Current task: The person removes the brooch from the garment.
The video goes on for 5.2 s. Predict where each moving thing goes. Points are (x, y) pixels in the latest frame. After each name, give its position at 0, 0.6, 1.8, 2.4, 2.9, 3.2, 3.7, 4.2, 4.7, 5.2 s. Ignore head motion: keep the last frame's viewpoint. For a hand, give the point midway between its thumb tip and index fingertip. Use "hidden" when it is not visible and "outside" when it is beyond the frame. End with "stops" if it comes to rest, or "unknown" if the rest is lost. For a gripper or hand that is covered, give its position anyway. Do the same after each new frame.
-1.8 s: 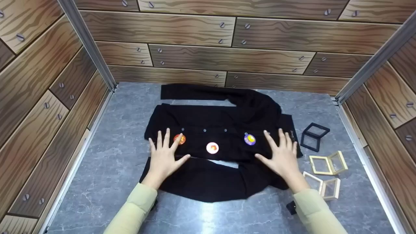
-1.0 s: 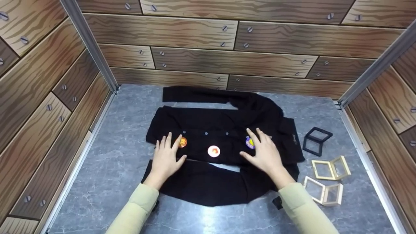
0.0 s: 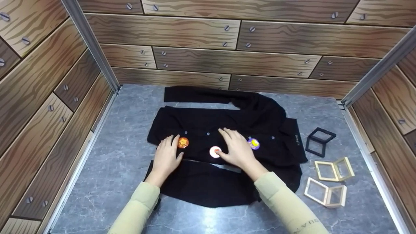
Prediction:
right hand: (224, 143) (210, 144) (198, 147) (196, 147) (195, 146) (194, 146) (195, 147) (194, 148) (194, 146) (194, 144)

